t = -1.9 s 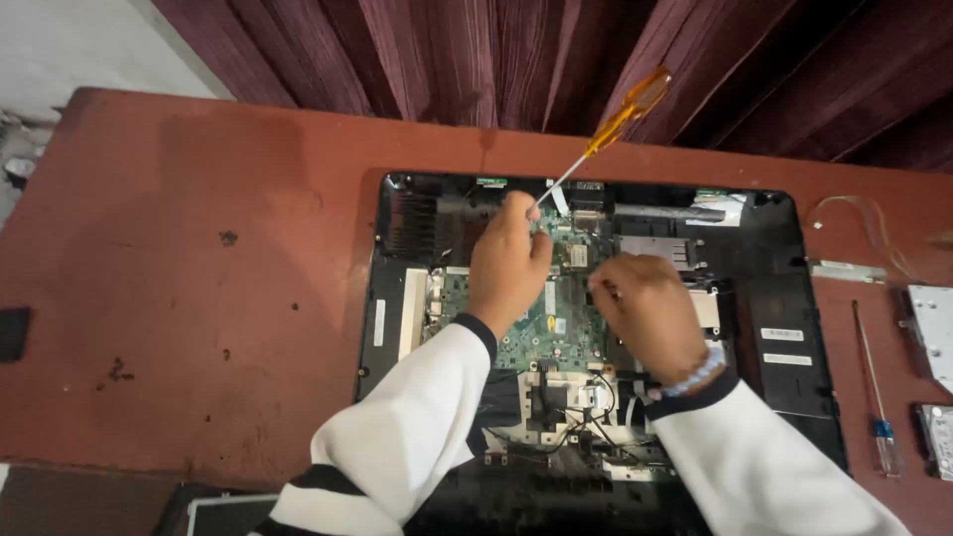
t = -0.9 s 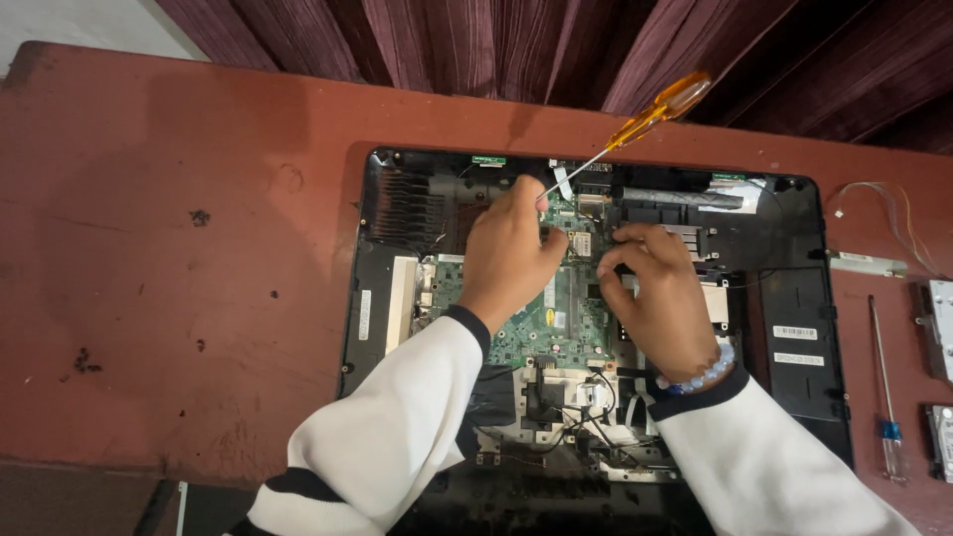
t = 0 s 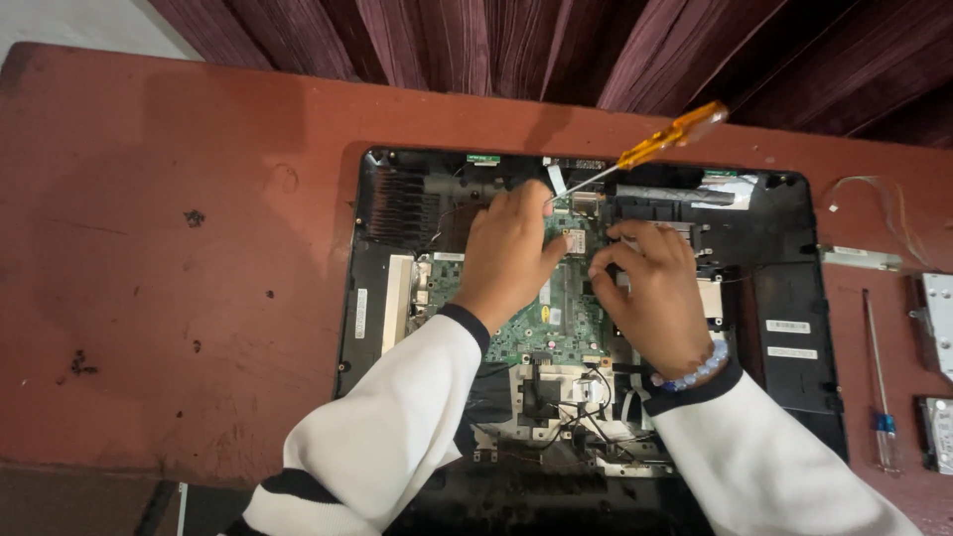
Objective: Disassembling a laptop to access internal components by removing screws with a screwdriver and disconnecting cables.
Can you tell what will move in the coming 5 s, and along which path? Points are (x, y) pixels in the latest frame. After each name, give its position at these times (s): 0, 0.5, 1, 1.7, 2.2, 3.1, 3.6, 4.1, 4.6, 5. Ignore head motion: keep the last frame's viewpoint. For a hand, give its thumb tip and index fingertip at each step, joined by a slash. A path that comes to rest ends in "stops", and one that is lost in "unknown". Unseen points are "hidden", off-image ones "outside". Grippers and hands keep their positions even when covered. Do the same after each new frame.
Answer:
orange-handled screwdriver: (625, 161) (615, 152) (612, 147) (615, 152) (617, 155) (627, 169) (610, 147) (613, 153) (597, 130) (587, 126)
left hand: (564, 245)/(546, 220) (566, 242)/(540, 216) (561, 236)/(540, 215) (559, 246)/(541, 215) (558, 246)/(541, 216) (560, 250)/(546, 224) (560, 242)/(539, 217) (561, 249)/(542, 221) (553, 229)/(533, 215) (548, 221)/(528, 212)
right hand: (597, 268)/(600, 268) (591, 265)/(605, 264) (594, 269)/(602, 269) (593, 269)/(603, 270) (595, 267)/(601, 268) (593, 269)/(601, 271) (592, 271)/(602, 271) (592, 271)/(602, 272) (602, 238)/(608, 225) (607, 219)/(607, 219)

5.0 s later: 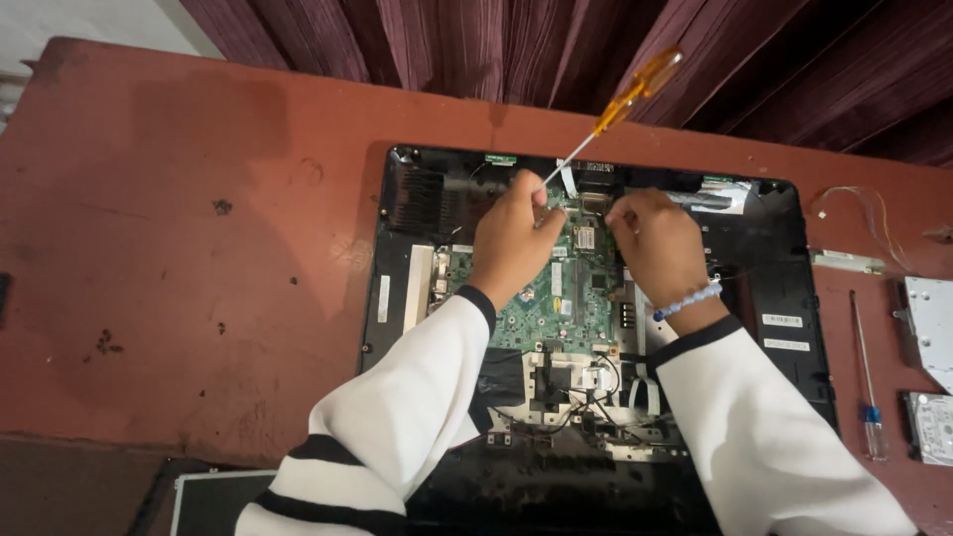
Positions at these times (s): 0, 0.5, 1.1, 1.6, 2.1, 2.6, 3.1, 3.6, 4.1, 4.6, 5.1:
orange-handled screwdriver: (600, 128) (601, 126) (620, 137) (642, 171) (649, 176) (644, 172) (646, 176) stops
left hand: (562, 216)/(543, 207) (574, 214)/(556, 205) (563, 217)/(552, 210) (566, 224)/(558, 218) stops
right hand: (614, 218)/(614, 218) (582, 224)/(581, 224) (603, 213)/(622, 191) (591, 223)/(613, 209) (582, 230)/(607, 210) (581, 232)/(609, 210) (586, 228)/(611, 209) (579, 237)/(609, 211) (587, 232)/(610, 211) stops

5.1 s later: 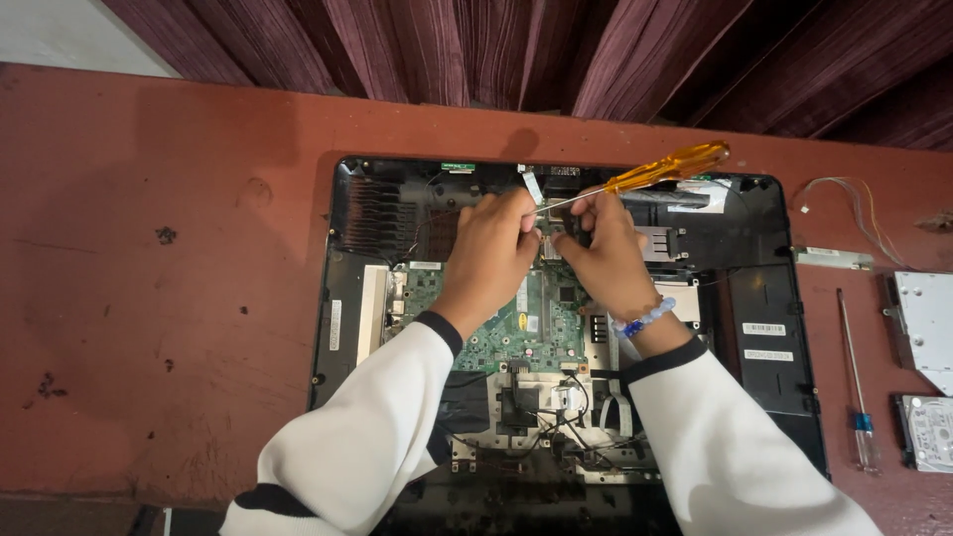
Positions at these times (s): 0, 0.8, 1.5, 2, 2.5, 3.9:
orange-handled screwdriver: (612, 185) (608, 180) (611, 186) (608, 179) (606, 179) (543, 229)
left hand: (534, 233)/(524, 234) (532, 232)/(522, 232) (530, 235)/(523, 235) (533, 236)/(523, 233) (535, 239)/(523, 231) (389, 318)/(387, 348)
right hand: (558, 242)/(579, 218) (557, 241)/(577, 214) (547, 243)/(576, 216) (548, 240)/(577, 215) (558, 237)/(579, 214) (668, 301)/(646, 271)

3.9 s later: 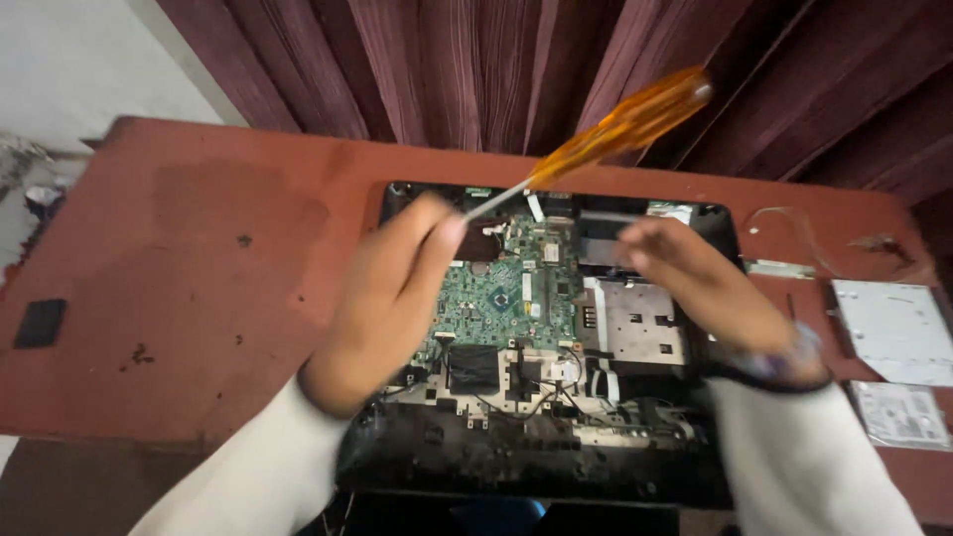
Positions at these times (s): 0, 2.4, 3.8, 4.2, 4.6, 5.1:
orange-handled screwdriver: (543, 173) (890, 308) (722, 194) (683, 189) stops
hard drive with white label: (899, 414) (846, 317) (649, 243) (625, 245) stops
left hand: (455, 222)/(447, 255) (617, 507)/(600, 491) (568, 288)/(568, 264) (568, 246)/(568, 201) stops
right hand: (633, 258)/(619, 244) (815, 336)/(904, 331) (673, 238)/(698, 225) (654, 235)/(667, 228) stops

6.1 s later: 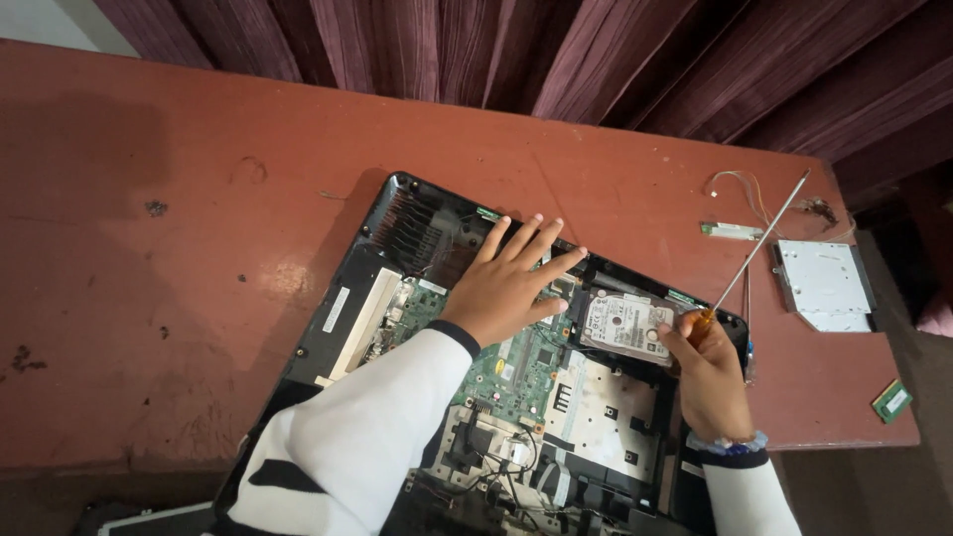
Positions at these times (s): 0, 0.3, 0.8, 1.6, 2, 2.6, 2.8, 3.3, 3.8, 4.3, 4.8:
orange-handled screwdriver: (721, 299) (726, 299) (707, 295) (675, 292) (675, 282) (934, 378) (924, 431) outside (845, 394) (588, 293) (565, 331)
opened black computer chassis: (508, 395) (509, 394) (509, 392) (508, 392) (507, 392) (508, 396) (511, 383) (507, 378) (534, 394) stops
hard drive with white label: (628, 325) (629, 326) (625, 323) (621, 320) (625, 317) (811, 352) (818, 419) (826, 414) stops
green RAM module: (890, 400) (890, 400) (890, 400) (890, 400) (890, 400) (890, 400) (890, 400) (908, 459) (754, 426) (461, 363) (441, 354)
left hand: (565, 302)/(584, 252) (566, 302)/(584, 252) (566, 302)/(584, 252) (569, 305)/(584, 253) (573, 307)/(586, 258) (572, 310)/(596, 256) (574, 308)/(599, 255) (583, 307)/(601, 254) (558, 383)/(556, 349) (440, 351)/(459, 316) (429, 360)/(420, 329)
right hand: (655, 326)/(680, 330) (660, 324)/(686, 332) (653, 328)/(673, 333) (644, 328)/(659, 331) (653, 320)/(665, 324) (837, 370)/(853, 386) (851, 431)/(864, 442) (910, 443)/outside unknown

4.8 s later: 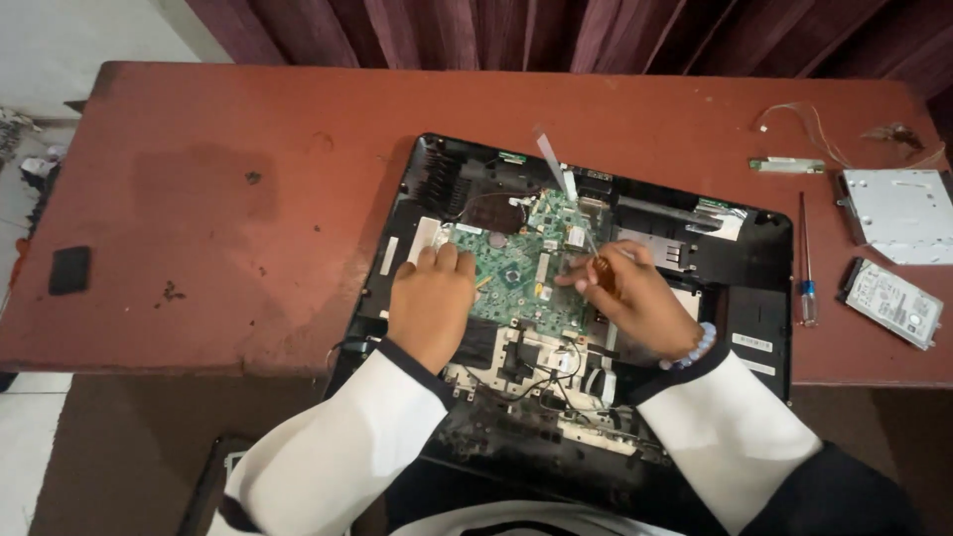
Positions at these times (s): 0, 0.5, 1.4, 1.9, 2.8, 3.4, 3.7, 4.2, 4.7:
orange-handled screwdriver: (588, 243) (608, 230) (605, 223) (604, 223) (571, 256) (563, 263) (559, 271) (598, 221) (604, 215)
green RAM module: (479, 280) (542, 267) stops
left hand: (473, 293)/(461, 266) (533, 265)/(530, 240) (517, 295)/(528, 254) (522, 295)/(533, 251) (524, 300)/(522, 251) (525, 304)/(514, 250) (526, 301)/(520, 247) (535, 300)/(531, 252) (536, 305)/(538, 250)
right hand: (573, 288)/(591, 286) (585, 274)/(598, 280) (579, 268)/(592, 274) (578, 268)/(593, 274) (567, 292)/(576, 289) (561, 309)/(577, 303) (564, 313)/(575, 308) (575, 270)/(584, 273) (576, 264)/(589, 262)

